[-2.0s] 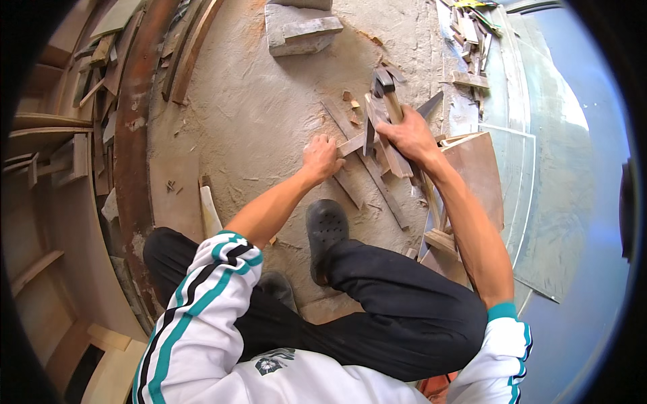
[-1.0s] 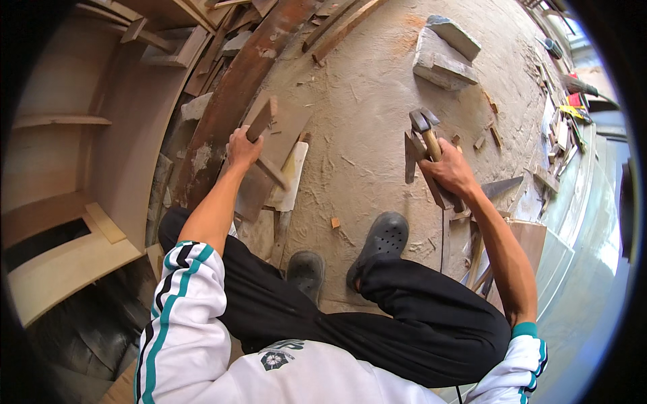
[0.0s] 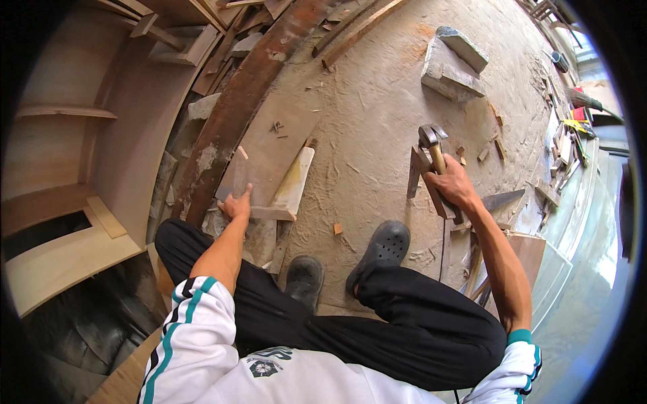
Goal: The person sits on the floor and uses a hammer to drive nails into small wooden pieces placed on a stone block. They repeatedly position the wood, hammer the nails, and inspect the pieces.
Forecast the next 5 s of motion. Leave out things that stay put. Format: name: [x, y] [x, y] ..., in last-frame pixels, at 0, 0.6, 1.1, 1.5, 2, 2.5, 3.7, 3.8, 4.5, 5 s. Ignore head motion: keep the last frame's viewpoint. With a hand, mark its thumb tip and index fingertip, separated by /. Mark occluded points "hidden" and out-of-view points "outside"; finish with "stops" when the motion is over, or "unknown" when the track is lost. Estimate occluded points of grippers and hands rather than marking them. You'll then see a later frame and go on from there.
claw hammer with wooden handle: [437, 157] [438, 153] [447, 149] [472, 130] [501, 129] [529, 113] [512, 77] [512, 78] [502, 89] [490, 79]
L-shaped wooden bracket: [249, 202] [272, 153] [294, 108] [295, 91] [407, 78] [447, 84] [448, 62] [446, 66] [397, 61] [400, 62]
L-shaped wooden bracket: [422, 175] [424, 172] [433, 168] [454, 146] [484, 137] [516, 121] [504, 86] [504, 88] [491, 95] [480, 89]
short flat wooden strip: [462, 80] [462, 80] [462, 80] [462, 80] [462, 80] [462, 80] [462, 80] [462, 80] [462, 80] [471, 55]
plywood board holding nails: [273, 149] [301, 103] [323, 72] [326, 58] [341, 44] stops
white and yellow glue tube: [293, 182] [321, 137] [344, 103] [348, 91] [378, 70] [378, 70] [378, 70] [378, 70] [378, 70] hidden
left hand: [253, 185]/[236, 193] [278, 138]/[258, 152] [297, 97]/[272, 111] [297, 78]/[269, 90] [416, 70]/[385, 77] [446, 77]/[438, 94] [448, 53]/[436, 70] [442, 57]/[432, 68] [403, 60]/[390, 48] [453, 64]/[457, 47]
right hand: [428, 174]/[437, 169] [429, 171]/[434, 166] [437, 164]/[443, 162] [462, 143]/[463, 146] [490, 134]/[490, 139] [522, 118]/[525, 127] [507, 82]/[507, 90] [506, 83]/[506, 91] [495, 91]/[494, 100] [482, 79]/[481, 89]

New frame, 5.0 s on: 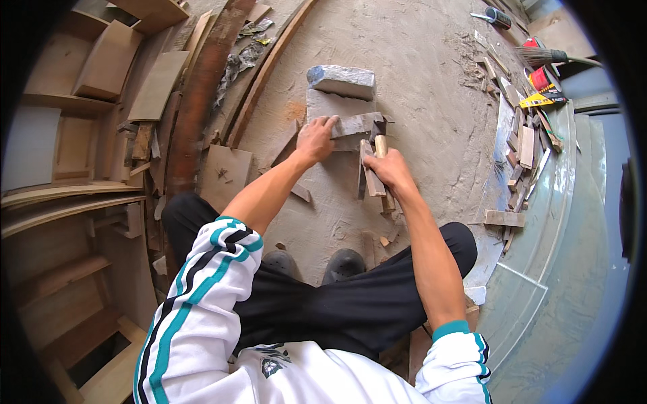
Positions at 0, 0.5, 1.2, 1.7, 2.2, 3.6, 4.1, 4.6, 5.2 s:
claw hammer with wooden handle: [381, 146] [367, 150] [370, 150] [369, 151] [366, 153] [374, 157] [381, 147] [369, 148] [367, 150]
L-shaped wooden bracket: [369, 170] [356, 171] [361, 175] [361, 177] [357, 179] [358, 175] [362, 177] [356, 183] [356, 185]
short flat wooden strip: [351, 125] [344, 140] [346, 142] [348, 142] [349, 141] [349, 142] [357, 141] [352, 140] [352, 142]
left hand: [336, 143]/[336, 116] [328, 149]/[338, 128] [332, 152]/[343, 132] [329, 152]/[342, 134] [331, 153]/[340, 131] [333, 155]/[340, 132] [351, 143]/[349, 140] [351, 147]/[349, 145] [349, 150]/[350, 146]
right hand: [365, 160]/[375, 163] [350, 166]/[360, 170] [353, 165]/[367, 171] [353, 165]/[368, 170] [349, 167]/[367, 169] [352, 173]/[365, 181] [358, 159]/[379, 169] [348, 165]/[369, 166] [350, 163]/[369, 164]

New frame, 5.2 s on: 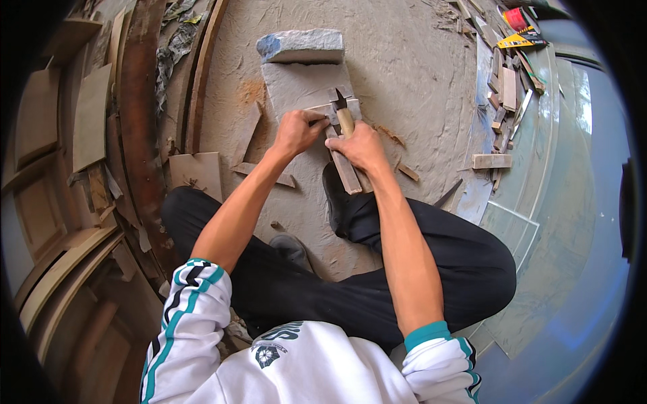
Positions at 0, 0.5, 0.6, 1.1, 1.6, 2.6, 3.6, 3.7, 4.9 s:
claw hammer with wooden handle: [346, 121] [362, 116] [356, 116] [357, 102] [370, 95] [328, 139] [360, 135] [359, 136] [351, 114]
L-shaped wooden bracket: [342, 163] [343, 157] [343, 158] [343, 155] [343, 148] [314, 157] [346, 153] [345, 154] [346, 149]
left hand: [324, 124]/[324, 117] [322, 119]/[320, 115] [326, 120]/[324, 115] [332, 119]/[328, 115] [330, 117]/[326, 112] [326, 115]/[323, 110] [334, 115]/[332, 110] stops
right hand: [330, 141]/[350, 134] [345, 120]/[355, 130] [339, 123]/[351, 133] [339, 113]/[351, 122] [349, 110]/[365, 125] [301, 158]/[335, 161] [352, 164]/[358, 149] [352, 165]/[358, 150] [339, 134]/[358, 133]

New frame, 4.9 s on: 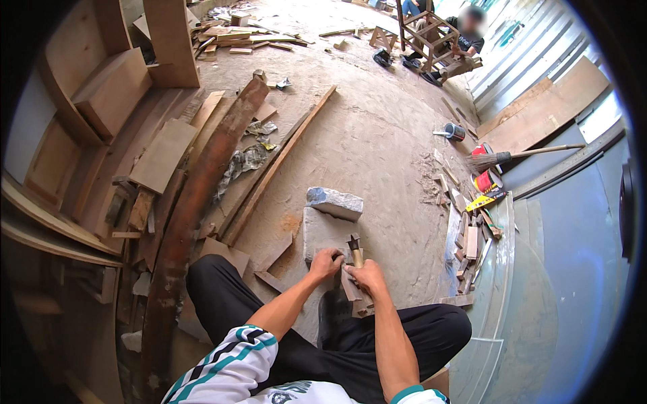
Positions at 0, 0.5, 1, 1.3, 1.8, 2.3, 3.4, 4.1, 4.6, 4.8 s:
claw hammer with wooden handle: [358, 258] [355, 262] [367, 258] [360, 262] [361, 244] [362, 265] [360, 255] stops
left hand: [344, 257]/[341, 255] [345, 257]/[339, 255] [342, 259]/[339, 256] [342, 259]/[338, 256] [338, 262]/[335, 260] [341, 260]/[339, 257] [325, 259]/[332, 240] stops
right hand: [347, 270]/[359, 272] [348, 279]/[360, 271] [358, 267]/[368, 271] [350, 271]/[363, 274] [354, 254]/[361, 256] [352, 273]/[364, 275] [348, 271]/[358, 273] [345, 269]/[350, 274] stops

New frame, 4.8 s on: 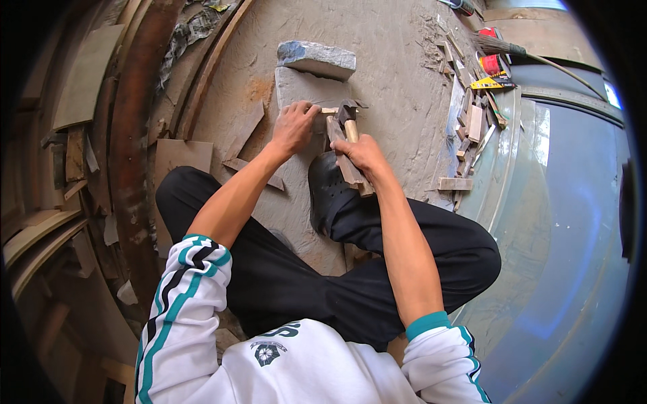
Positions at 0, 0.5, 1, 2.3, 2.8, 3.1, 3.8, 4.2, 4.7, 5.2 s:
claw hammer with wooden handle: [351, 130] [365, 136] [358, 138] [358, 138] [357, 135] [360, 134] [357, 121] [355, 116] [357, 108] [361, 103]
left hand: [312, 127]/[319, 109] [313, 127]/[320, 110] [317, 129]/[320, 114] [313, 129]/[320, 113] [316, 123]/[321, 108] [331, 120]/[331, 116] [329, 119]/[326, 118] [332, 120]/[329, 117] stops
right hand: [335, 146]/[342, 153] [338, 150]/[352, 160] [339, 156]/[350, 164] [338, 154]/[350, 163] [337, 150]/[350, 160] [342, 147]/[358, 157] [341, 135]/[359, 139] [345, 121]/[353, 127] [353, 120]/[356, 122] [355, 119]/[358, 122]

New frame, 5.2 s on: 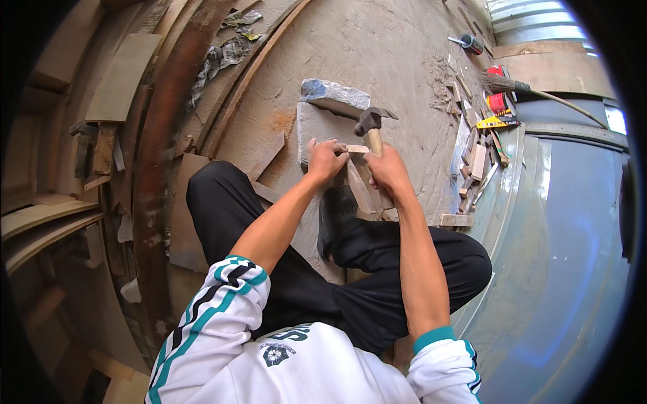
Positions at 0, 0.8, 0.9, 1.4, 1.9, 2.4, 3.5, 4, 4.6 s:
claw hammer with wooden handle: [374, 141] [407, 142] [398, 143] [375, 137] [367, 146] [364, 144] [381, 127] [370, 138] [367, 163]
left hand: [349, 156]/[346, 153] [336, 146]/[333, 139] [344, 147]/[342, 141] [348, 153]/[347, 151] [347, 155]/[346, 152] [347, 154]/[346, 151] [328, 165]/[330, 145] [329, 165]/[330, 145] [343, 160]/[341, 153]
right hand: [367, 156]/[370, 159] [394, 152]/[403, 158] [383, 152]/[391, 159] [367, 151]/[371, 154] [361, 159]/[367, 158] [362, 160]/[366, 160] [372, 148]/[374, 148] [368, 155]/[373, 152] [351, 181]/[364, 179]

